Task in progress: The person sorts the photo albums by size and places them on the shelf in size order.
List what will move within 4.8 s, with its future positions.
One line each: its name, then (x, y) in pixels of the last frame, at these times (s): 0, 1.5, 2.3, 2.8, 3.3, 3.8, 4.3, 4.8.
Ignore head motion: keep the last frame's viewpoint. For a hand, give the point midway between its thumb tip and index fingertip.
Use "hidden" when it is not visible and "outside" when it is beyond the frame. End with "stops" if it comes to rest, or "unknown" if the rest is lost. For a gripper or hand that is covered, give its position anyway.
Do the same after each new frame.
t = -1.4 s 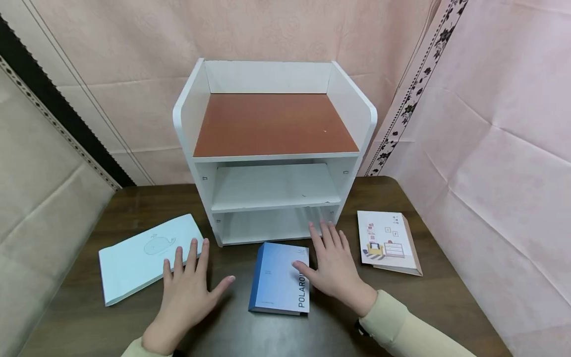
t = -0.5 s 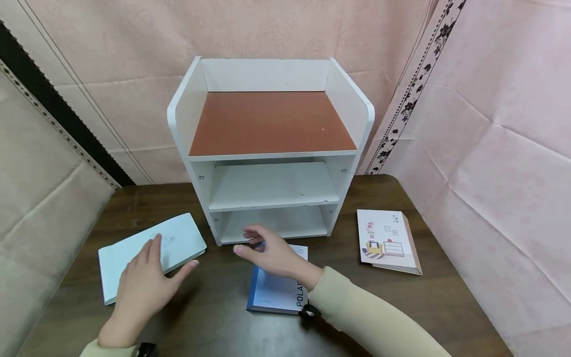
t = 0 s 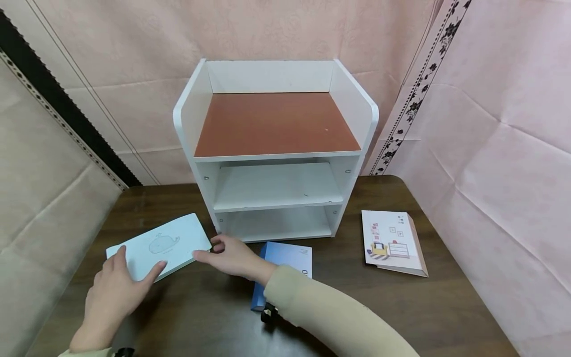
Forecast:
light blue whale photo album: (156, 253) (160, 257) (159, 253) (155, 258) (150, 265) (159, 271) (199, 260) (239, 248)
left hand: (139, 256) (121, 271) (120, 263) (115, 269) (112, 277) (130, 285) (164, 270) (204, 254)
right hand: (201, 248) (200, 248) (202, 251) (204, 250) (191, 263) (201, 265) (240, 255) (279, 246)

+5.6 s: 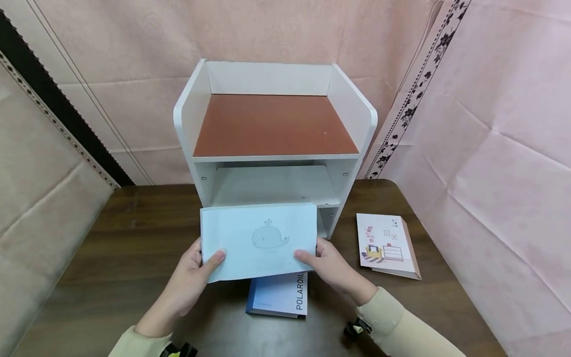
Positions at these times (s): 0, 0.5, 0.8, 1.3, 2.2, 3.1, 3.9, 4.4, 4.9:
light blue whale photo album: (260, 241) (276, 220) (275, 214) (274, 190) (274, 155) (274, 151) (276, 147) stops
left hand: (222, 243) (235, 246) (237, 239) (231, 214) (229, 180) (215, 166) (218, 158) (221, 154) (225, 159)
right hand: (292, 247) (309, 227) (312, 219) (313, 198) (316, 166) (334, 155) (330, 151) (329, 151) (336, 155)

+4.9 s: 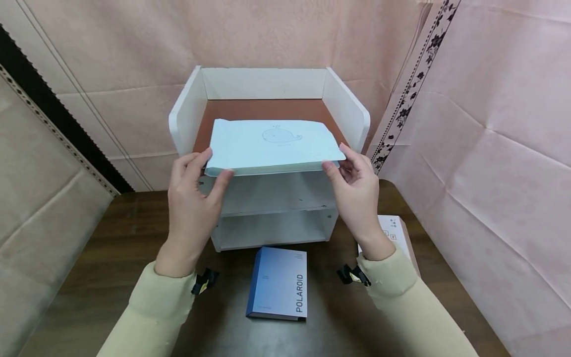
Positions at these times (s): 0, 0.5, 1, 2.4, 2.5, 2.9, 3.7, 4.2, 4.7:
white illustrated photo album with tan spine: (394, 234) (394, 234) (394, 234) (394, 234) (394, 234) (394, 234) (361, 237) (365, 239) (366, 239)
left hand: (221, 162) (230, 159) (228, 155) (287, 249) (295, 255) (321, 262) (354, 257) (360, 257) (368, 260)
right hand: (330, 155) (324, 154) (322, 151) (351, 226) (356, 228) (374, 234) (391, 237) (397, 243) (401, 246)

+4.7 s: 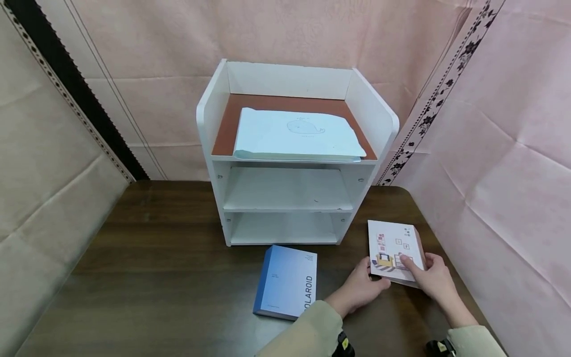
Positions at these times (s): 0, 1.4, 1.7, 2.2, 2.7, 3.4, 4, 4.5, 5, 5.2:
white illustrated photo album with tan spine: (396, 252) (397, 256) (399, 250) (393, 258) (358, 259) (316, 248) (301, 243) (298, 239) (299, 234) (302, 232)
left hand: (380, 268) (374, 267) (374, 261) (366, 271) (337, 276) (298, 270) (281, 262) (277, 259) (276, 251) (278, 249)
right hand: (416, 257) (412, 259) (410, 255) (401, 260) (369, 256) (332, 248) (318, 245) stops

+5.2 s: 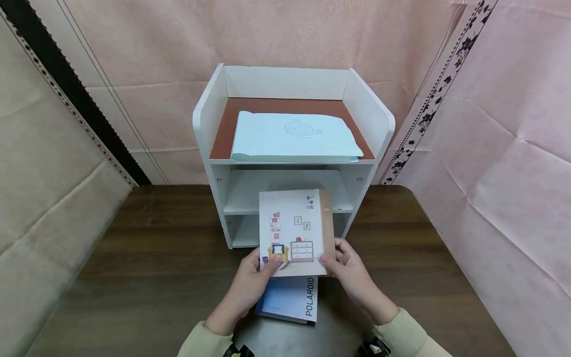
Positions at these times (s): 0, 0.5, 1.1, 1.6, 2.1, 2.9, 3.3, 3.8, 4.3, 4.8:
white illustrated photo album with tan spine: (296, 233) (298, 224) (291, 200) (287, 199) (284, 200) (284, 200) (284, 199) (284, 199) (283, 194) (284, 190)
left hand: (278, 251) (281, 251) (271, 229) (267, 225) (263, 226) (263, 225) (262, 222) (256, 218) (256, 212) (256, 207)
right hand: (320, 249) (323, 238) (315, 215) (311, 211) (307, 213) (312, 205) (314, 206) (314, 216) (311, 211) (311, 205)

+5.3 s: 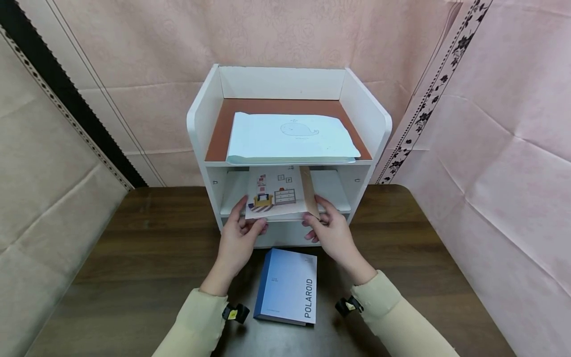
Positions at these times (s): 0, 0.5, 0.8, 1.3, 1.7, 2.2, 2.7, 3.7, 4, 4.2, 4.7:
left hand: (253, 208) (248, 225) (248, 239) (254, 257) (257, 267) (261, 272) (265, 281) (266, 279) (269, 275) stops
right hand: (308, 205) (319, 220) (320, 235) (315, 250) (314, 262) (311, 272) (305, 285) (309, 278) stops

